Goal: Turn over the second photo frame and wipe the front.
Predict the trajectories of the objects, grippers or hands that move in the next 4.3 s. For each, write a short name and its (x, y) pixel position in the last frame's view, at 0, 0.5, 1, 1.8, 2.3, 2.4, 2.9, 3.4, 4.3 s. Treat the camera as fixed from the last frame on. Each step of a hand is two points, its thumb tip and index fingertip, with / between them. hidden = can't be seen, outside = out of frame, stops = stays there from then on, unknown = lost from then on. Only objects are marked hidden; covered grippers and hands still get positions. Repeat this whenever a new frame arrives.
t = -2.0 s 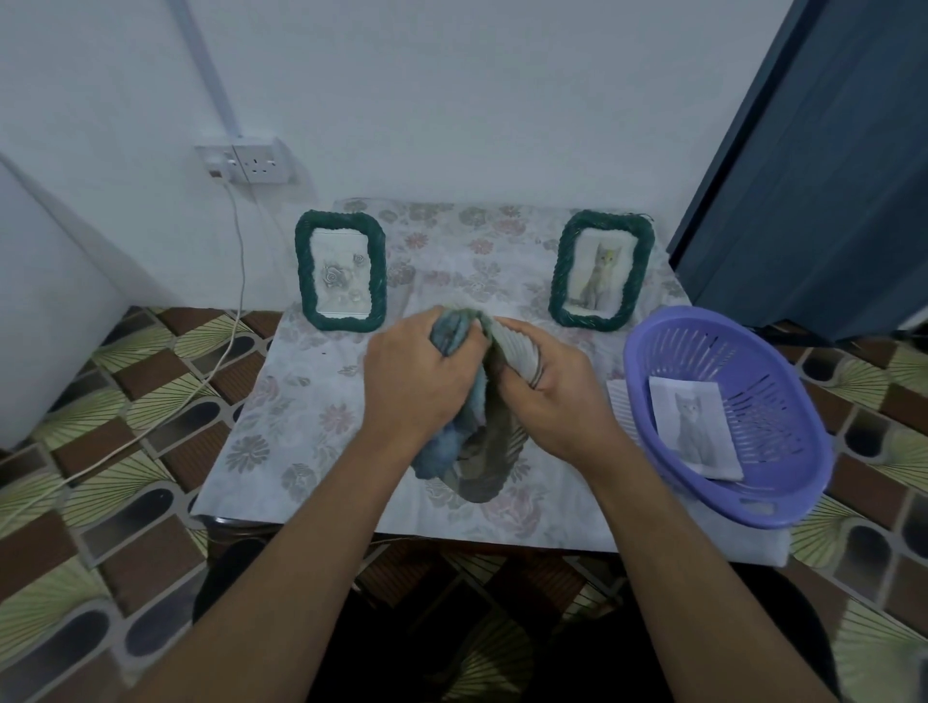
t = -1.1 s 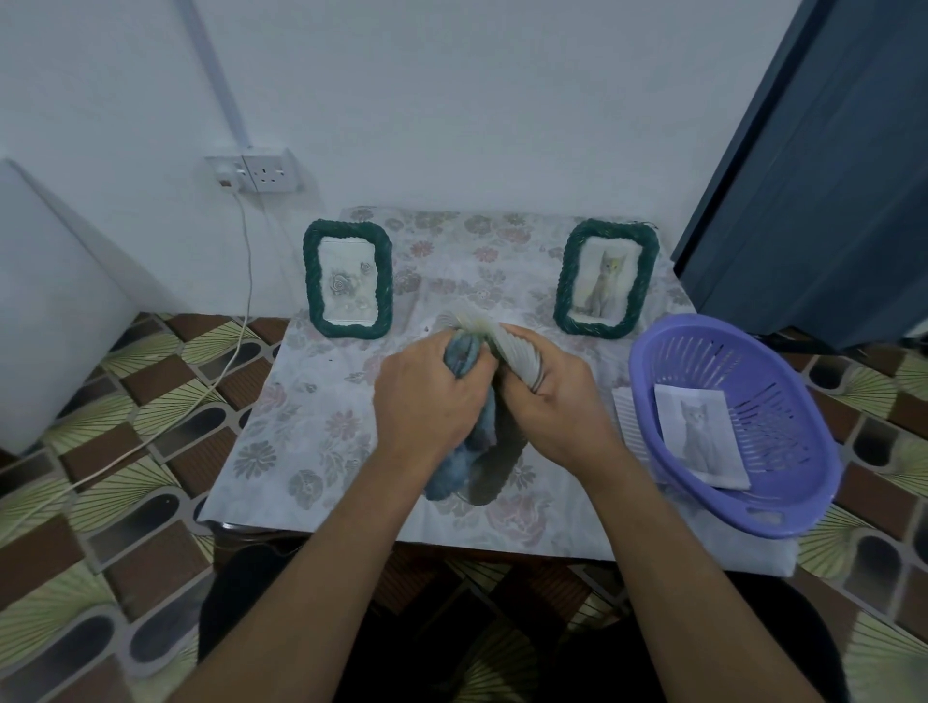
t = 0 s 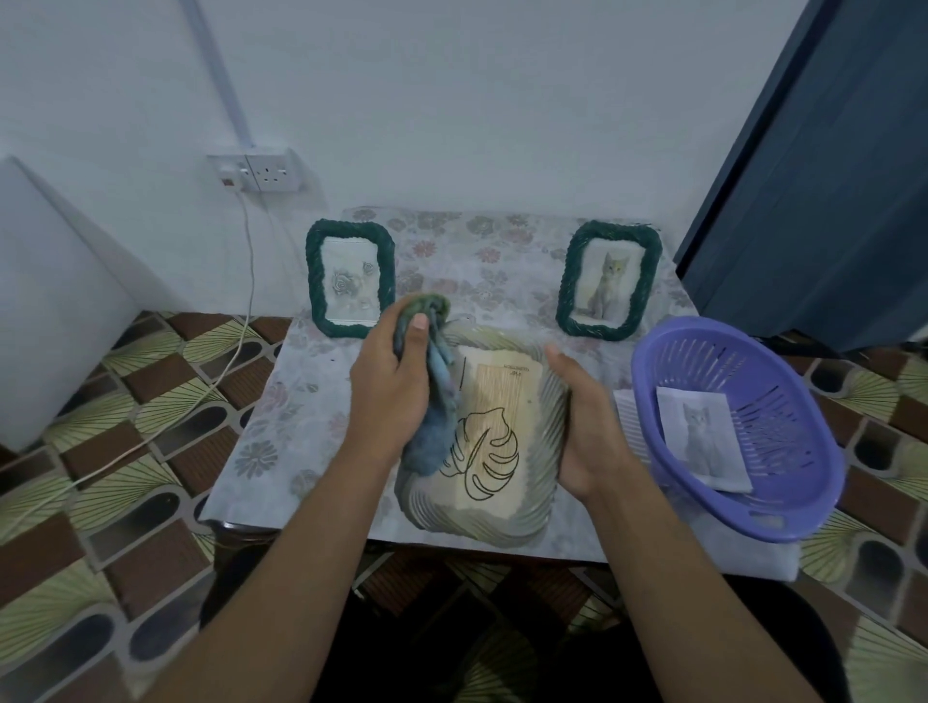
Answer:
grey photo frame with leaf drawing: (483, 432) (496, 446) (502, 466) (506, 471) (487, 455) (493, 455) (498, 468) (494, 466) (510, 464)
blue-green cloth: (431, 384) (471, 352) (448, 368) (455, 379) (462, 393) (467, 386) (472, 393) (482, 379) (481, 367)
left hand: (416, 311)/(420, 297) (517, 367)/(518, 316) (500, 339)/(499, 303) (496, 320)/(504, 295) (439, 312)/(445, 307) (462, 328)/(447, 292) (488, 384)/(474, 325) (505, 359)/(478, 365) (500, 340)/(491, 360)
right hand: (538, 349)/(499, 358) (540, 336)/(504, 339) (527, 346)/(498, 343) (525, 342)/(491, 348) (516, 350)/(482, 371) (518, 346)/(481, 349) (543, 368)/(507, 369) (535, 366)/(502, 364) (553, 353)/(516, 354)

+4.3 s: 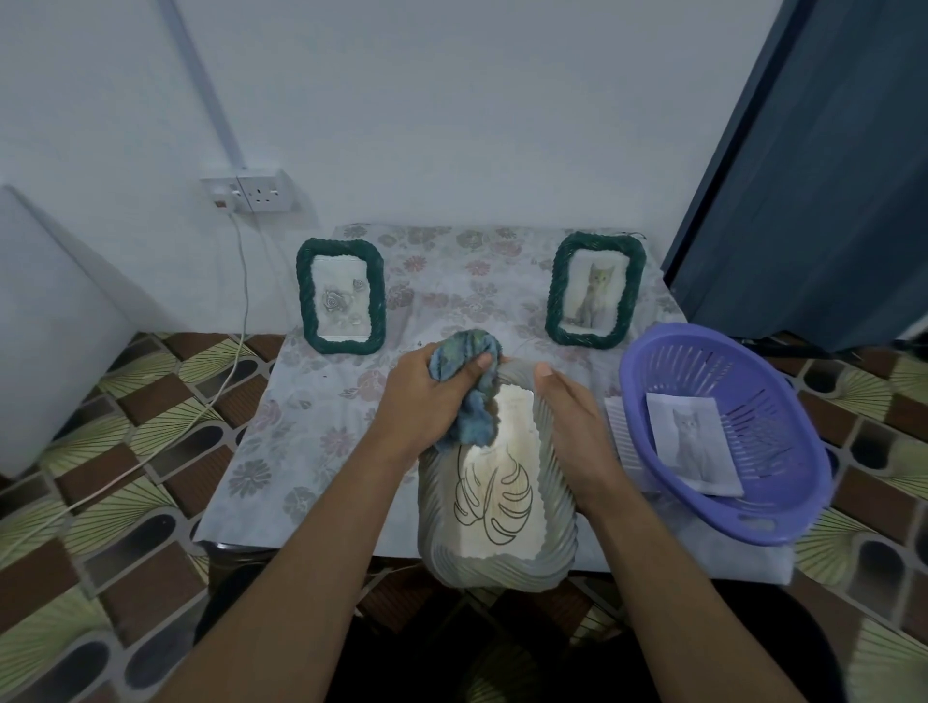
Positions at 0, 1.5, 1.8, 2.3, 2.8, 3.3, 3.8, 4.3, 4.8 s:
grey photo frame with leaf drawing: (497, 475) (497, 485) (507, 450) (504, 434) (521, 438) (508, 439) (508, 442) (499, 438) (530, 415)
blue-green cloth: (467, 380) (450, 377) (396, 393) (446, 389) (438, 415) (449, 403) (443, 415) (442, 385) (408, 414)
left hand: (485, 353)/(476, 372) (450, 348)/(454, 368) (393, 342)/(417, 374) (452, 364)/(465, 372) (459, 390)/(469, 387) (463, 367)/(471, 373) (460, 381)/(470, 388) (432, 340)/(457, 360) (383, 363)/(430, 382)
right hand: (537, 364)/(501, 366) (547, 379)/(509, 380) (579, 344)/(558, 348) (578, 341)/(546, 343) (587, 344)/(548, 350) (573, 345)/(538, 347) (571, 333)/(536, 345) (576, 346)/(536, 350) (617, 331)/(571, 329)

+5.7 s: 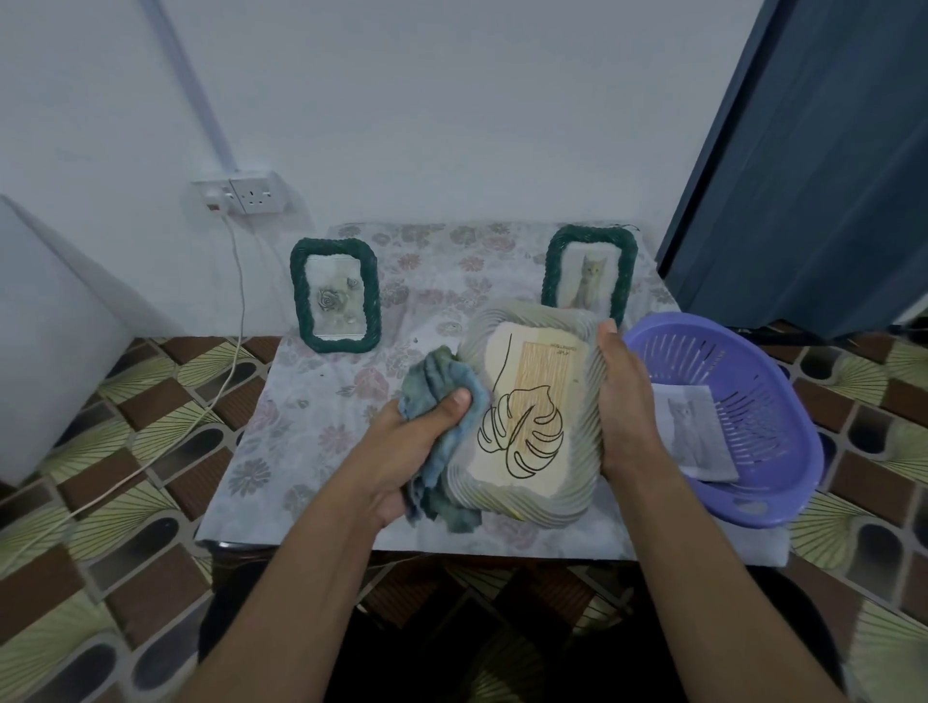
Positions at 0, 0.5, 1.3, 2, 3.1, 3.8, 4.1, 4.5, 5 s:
grey photo frame with leaf drawing: (525, 409) (525, 413) (529, 419) (534, 411) (511, 423) (512, 422) (498, 431) (504, 441) (496, 456)
blue-green cloth: (441, 428) (434, 430) (440, 438) (436, 421) (439, 384) (438, 377) (452, 343) (453, 351) (450, 360)
left hand: (469, 397)/(478, 392) (458, 408)/(469, 408) (468, 413)/(479, 412) (448, 367)/(456, 379) (438, 357)/(461, 402) (438, 347)/(465, 387) (473, 337)/(455, 334) (475, 333)/(474, 353) (476, 340)/(468, 377)
right hand: (598, 328)/(556, 335) (598, 324)/(555, 334) (603, 328)/(561, 337) (613, 327)/(571, 332) (578, 313)/(555, 328) (586, 327)/(546, 344) (559, 315)/(535, 327) (556, 323)/(533, 339) (546, 352)/(522, 358)

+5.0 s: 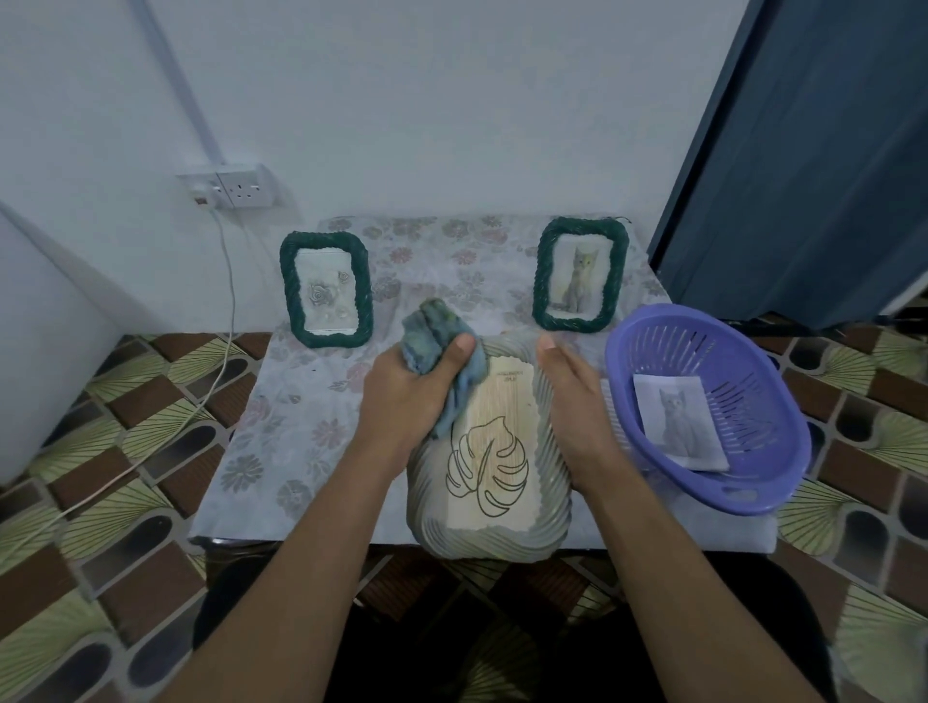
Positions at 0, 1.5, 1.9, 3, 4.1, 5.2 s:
grey photo frame with leaf drawing: (489, 448) (467, 448) (475, 449) (486, 437) (512, 399) (524, 396)
blue-green cloth: (442, 352) (437, 342) (441, 337) (461, 355) (449, 441) (423, 438)
left hand: (467, 333)/(460, 369) (455, 313)/(439, 342) (462, 308)/(429, 330) (491, 344)/(458, 329) (448, 399)/(459, 392) (411, 392)/(446, 400)
right hand: (538, 344)/(514, 350) (502, 342)/(494, 384) (500, 343)/(498, 385) (511, 325)/(479, 347) (588, 319)/(574, 328) (604, 335)/(573, 336)

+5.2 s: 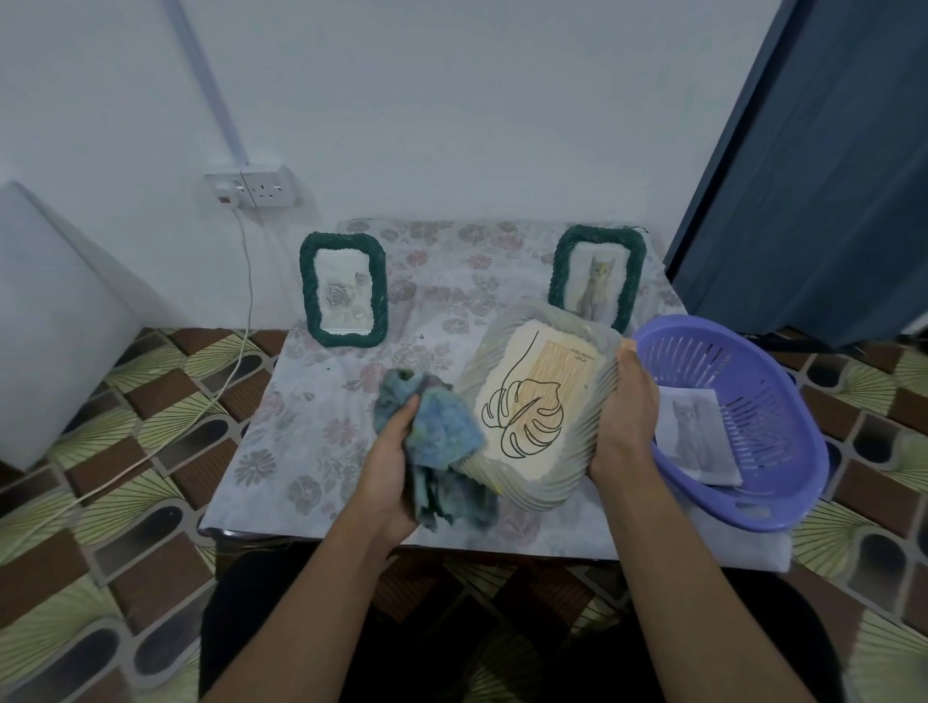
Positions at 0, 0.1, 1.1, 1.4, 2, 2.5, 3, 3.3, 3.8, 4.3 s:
grey photo frame with leaf drawing: (536, 401) (538, 398) (535, 356) (543, 360) (533, 370) (538, 361) (532, 353) (517, 356) (529, 354) (518, 357)
blue-green cloth: (435, 439) (418, 444) (465, 427) (476, 436) (469, 441) (473, 433) (446, 411) (440, 416) (456, 420) (437, 423)
left hand: (425, 394)/(459, 403) (398, 398)/(446, 400) (463, 382)/(479, 378) (488, 413)/(498, 417) (468, 386)/(483, 375) (480, 391)/(497, 382) (474, 393)/(474, 377) (434, 373)/(451, 377) (468, 392)/(475, 376) (418, 367)/(438, 355)
right hand: (619, 343)/(588, 344) (628, 344)/(597, 343) (519, 379)/(550, 348) (529, 379)/(558, 347) (519, 390)/(538, 360) (526, 379)/(537, 354) (515, 378)/(540, 350) (503, 381)/(527, 350) (516, 376)/(534, 348) (502, 383)/(520, 346)

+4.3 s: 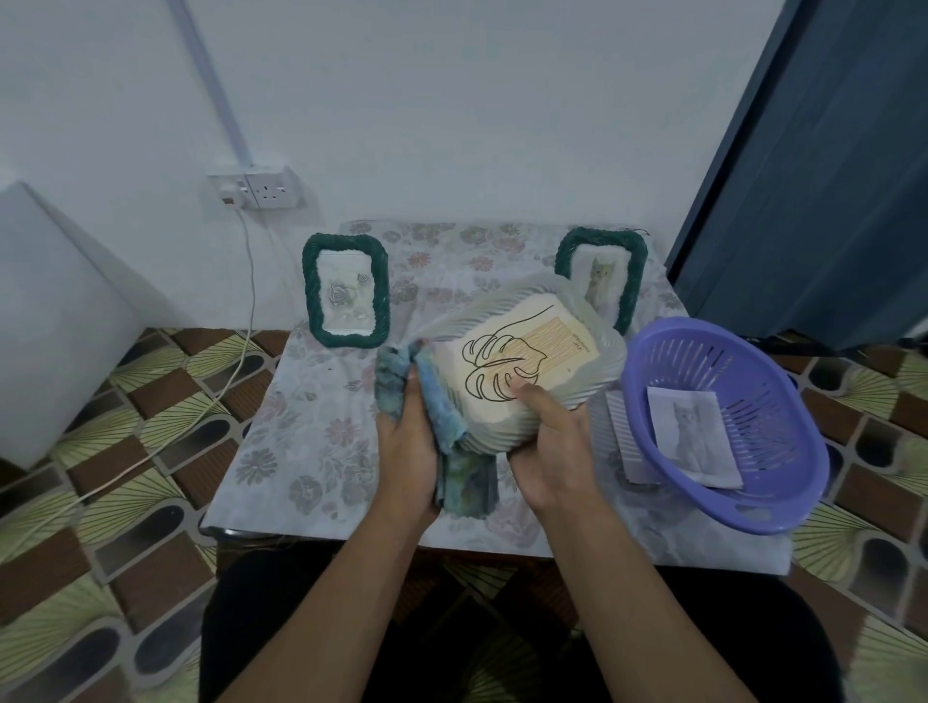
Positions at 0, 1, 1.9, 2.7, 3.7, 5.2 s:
grey photo frame with leaf drawing: (519, 358) (541, 319) (533, 316) (522, 330) (555, 334) (507, 329)
blue-green cloth: (438, 423) (446, 382) (437, 391) (425, 388) (420, 416) (454, 392)
left hand: (419, 368)/(440, 356) (448, 339)/(463, 340) (433, 338)/(455, 344) (427, 353)/(446, 353) (386, 363)/(428, 364) (476, 370)/(478, 372)
right hand: (502, 384)/(521, 347) (505, 360)/(548, 331) (498, 357)/(525, 326) (493, 366)/(517, 329) (527, 366)/(585, 346) (547, 347)/(556, 325)

